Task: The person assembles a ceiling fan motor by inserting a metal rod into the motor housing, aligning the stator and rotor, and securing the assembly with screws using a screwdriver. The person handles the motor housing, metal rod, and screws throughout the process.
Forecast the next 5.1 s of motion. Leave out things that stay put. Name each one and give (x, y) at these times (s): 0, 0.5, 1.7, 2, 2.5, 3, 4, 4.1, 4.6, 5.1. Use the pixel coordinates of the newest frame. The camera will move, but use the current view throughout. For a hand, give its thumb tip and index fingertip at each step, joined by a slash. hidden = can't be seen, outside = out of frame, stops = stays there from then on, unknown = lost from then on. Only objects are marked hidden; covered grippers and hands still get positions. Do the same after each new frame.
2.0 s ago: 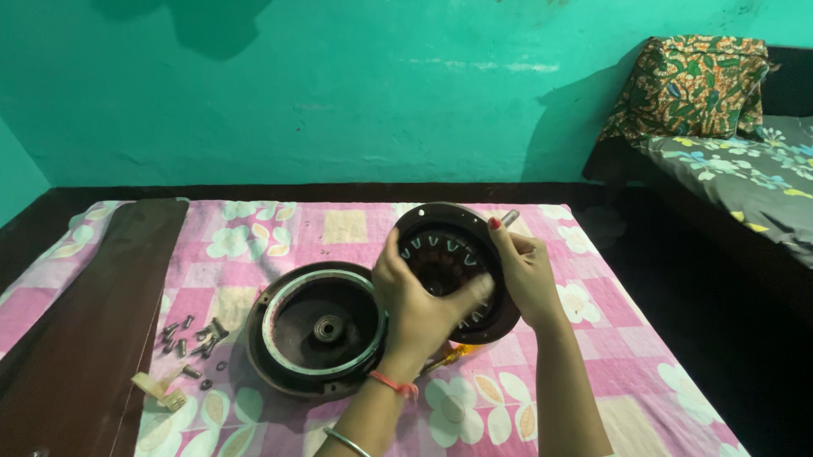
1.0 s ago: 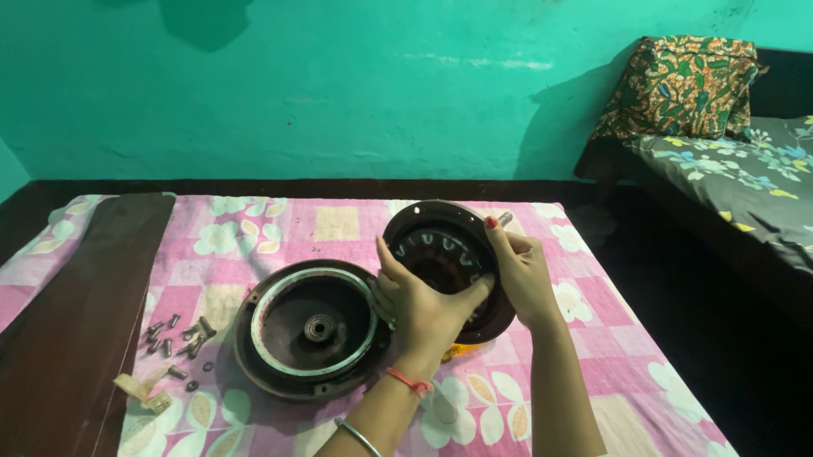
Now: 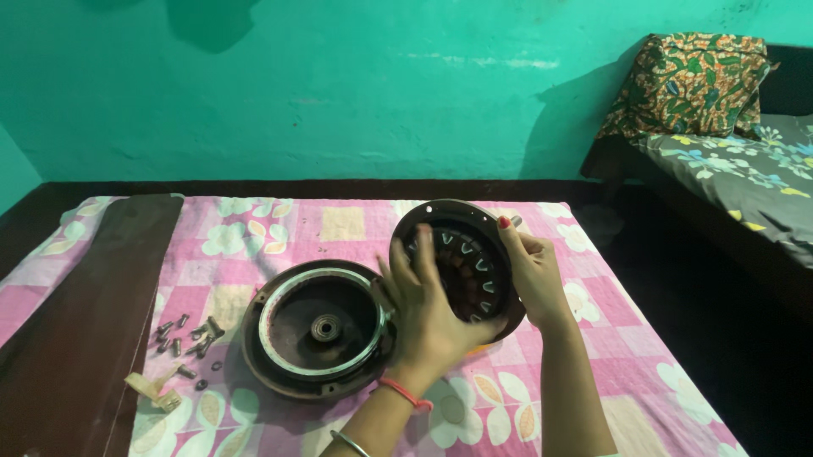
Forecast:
round fan rotor cover with silver ring: (319, 328) (319, 328) (319, 328) (311, 327) (326, 327) (317, 330) (298, 304) (303, 323) (294, 338) (300, 324)
left hand: (503, 321)/(418, 228) (496, 314)/(417, 221) (456, 310)/(383, 242) (419, 310)/(380, 254) (270, 305)/(243, 296) (270, 320)/(245, 331) (173, 301)/(205, 304) (190, 303)/(211, 326) (170, 299)/(193, 264) (217, 316)/(259, 294)
right hand: (507, 223)/(483, 239) (504, 222)/(480, 242) (514, 224)/(492, 246) (517, 222)/(497, 243) (401, 249)/(408, 265) (365, 316)/(395, 324) (395, 306)/(373, 279) (408, 305)/(377, 290) (355, 289)/(340, 301) (352, 288)/(349, 277)

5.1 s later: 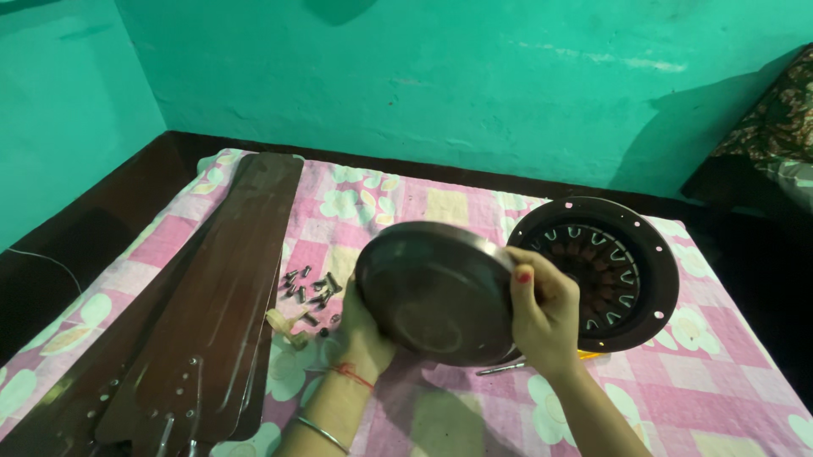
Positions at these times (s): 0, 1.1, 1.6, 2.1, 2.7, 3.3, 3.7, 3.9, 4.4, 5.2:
round fan rotor cover with silver ring: (437, 293) (429, 314) (430, 313) (434, 305) (434, 304) (438, 307) (434, 308) (432, 306) (434, 309) (440, 309)
left hand: (357, 271)/(391, 258) (362, 257)/(368, 237) (360, 272)/(370, 264) (361, 272)/(368, 262) (360, 276)/(372, 263) (364, 280)/(374, 266) (363, 275)/(373, 262) (364, 275)/(372, 262) (370, 270)/(369, 260) (390, 271)/(391, 263)
right hand: (520, 267)/(500, 257) (495, 285)/(479, 273) (504, 279)/(484, 286) (502, 295)/(484, 291) (507, 294)/(492, 292) (512, 290)/(493, 287) (481, 294)/(506, 277) (461, 301)/(484, 272) (475, 291)/(474, 277) (647, 275)/(630, 272)

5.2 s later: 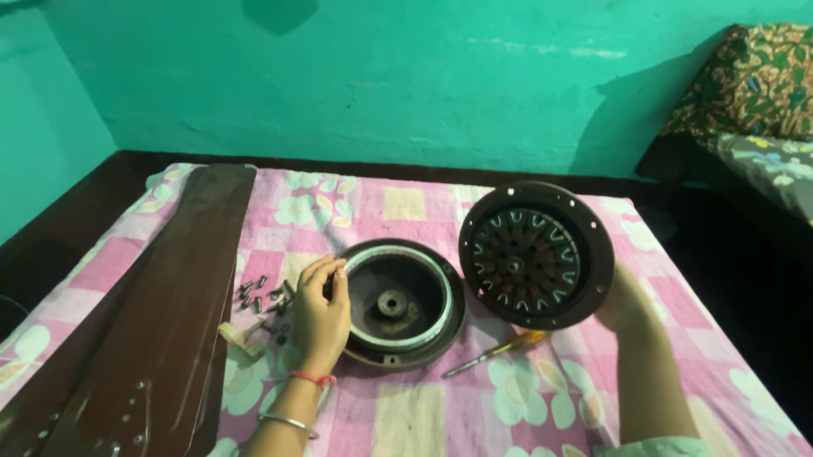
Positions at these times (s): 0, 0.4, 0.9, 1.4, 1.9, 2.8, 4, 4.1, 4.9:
fan stator housing with metal rod: (536, 255) (536, 254) (538, 258) (512, 271) (485, 284) (394, 264) (381, 284) stops
round fan rotor cover with silver ring: (395, 303) (396, 303) (396, 302) (391, 301) (384, 297) (329, 307) (350, 342) (350, 343) (355, 346)
left hand: (340, 271)/(342, 263) (343, 274)/(342, 264) (343, 274)/(343, 264) (324, 265)/(331, 255) (303, 259)/(325, 249) (379, 350)/(295, 269) (384, 362)/(292, 268) stops
right hand: (589, 252)/(574, 251) (552, 240)/(531, 241) (569, 224)/(545, 232) (598, 233)/(570, 262) (575, 210)/(551, 258) (416, 178)/(418, 217) (390, 192)/(392, 239) (387, 196)/(388, 237) (380, 207)/(380, 243)

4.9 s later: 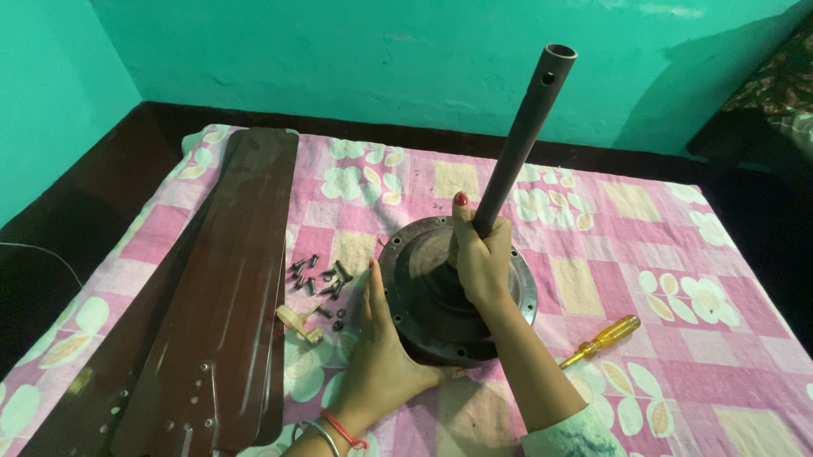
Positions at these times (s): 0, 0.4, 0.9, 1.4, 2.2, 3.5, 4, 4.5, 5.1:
fan stator housing with metal rod: (452, 286) (455, 286) (461, 293) (456, 289) (450, 288) (461, 288) (464, 287) (455, 283) (468, 269)
round fan rotor cover with silver ring: (432, 353) (436, 357) (446, 369) (444, 363) (444, 363) (444, 363) (444, 363) (460, 360) (469, 341)
small dark washer: (340, 314) (340, 314) (340, 314) hidden hidden (461, 342) (477, 336) stops
left hand: (465, 372)/(365, 260) (466, 374)/(371, 261) (465, 388)/(371, 269) (338, 281)/(336, 281) (373, 298)/(378, 285) (473, 374)/(476, 358) (426, 322)/(400, 287) (386, 271)/(394, 290) (410, 265)/(419, 262)
right hand: (461, 201)/(457, 240) (462, 201)/(463, 242) (450, 222)/(459, 254) (450, 270)/(467, 234) (458, 270)/(467, 251) (513, 304)/(503, 270) (533, 281)/(540, 261) (528, 275)/(512, 283) (542, 262)/(520, 275)

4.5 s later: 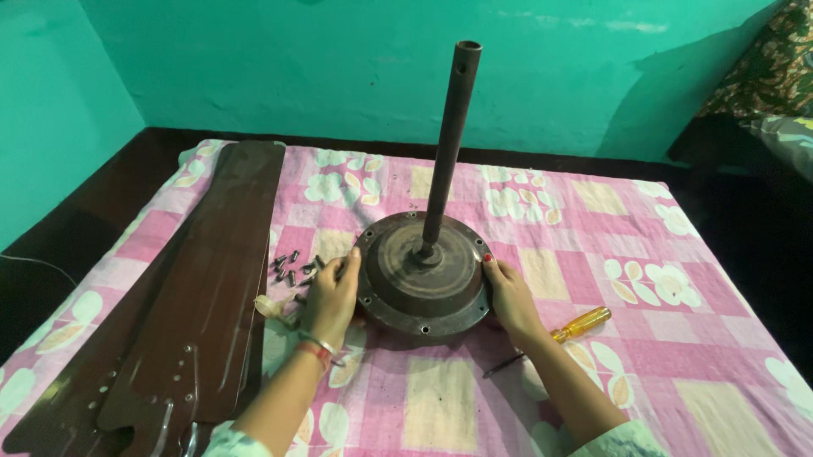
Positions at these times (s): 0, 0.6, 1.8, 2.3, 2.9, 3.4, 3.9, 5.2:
fan stator housing with metal rod: (423, 269) (435, 254) (436, 253) (451, 255) stops
round fan rotor cover with silver ring: (424, 338) (433, 319) stops
yellow-handled screwdriver: (558, 338) (558, 338) (558, 338) (558, 338) (558, 338) (518, 338) (515, 342) (429, 203)
small metal screw: hidden hidden hidden (410, 250) (496, 242) (549, 252) (546, 250) (439, 292)
left hand: (353, 254)/(362, 274) (374, 247)/(385, 247) (278, 269)/(273, 270) (405, 254)/(405, 249) (509, 352)/(518, 333) (482, 363)/(493, 331) (496, 362)/(505, 335) (451, 210)/(416, 91)
right hand: (490, 258)/(478, 269) (502, 246)/(484, 260) (503, 250)/(491, 263) (457, 261)/(452, 240) (505, 245)/(500, 231) (557, 254)/(552, 245) (548, 250)/(548, 242) (450, 303)/(443, 292)

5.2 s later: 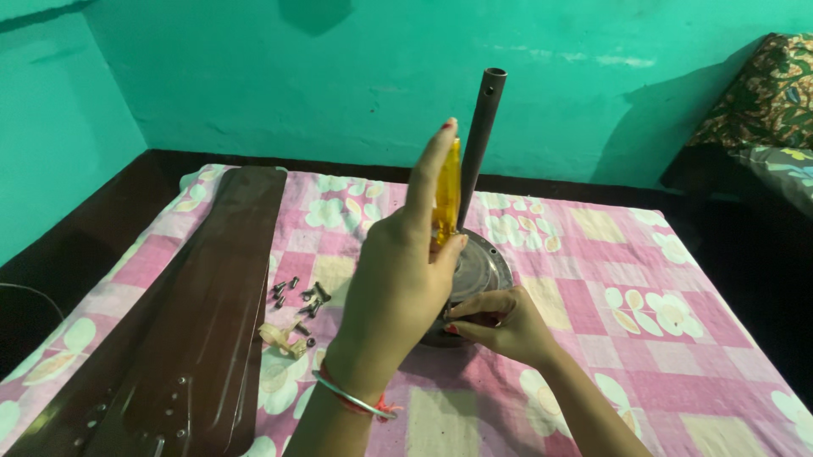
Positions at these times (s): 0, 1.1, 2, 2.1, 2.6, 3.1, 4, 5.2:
yellow-handled screwdriver: (446, 228) (450, 234) (460, 242) (461, 242) (459, 243) (472, 245) (476, 230) (465, 231)
left hand: (468, 236)/(440, 124) (470, 239)/(451, 129) (481, 252)/(472, 154) (480, 252)/(475, 153) (475, 253)/(472, 155) (492, 252)/(489, 166) (488, 238)/(484, 158) (476, 233)/(474, 161)
right hand: (458, 328)/(451, 317) (454, 332)/(448, 319) (452, 335)/(453, 322) (452, 335)/(451, 322) (452, 333)/(451, 320) (455, 338)/(447, 323) (455, 333)/(451, 323) (454, 337)/(456, 334)

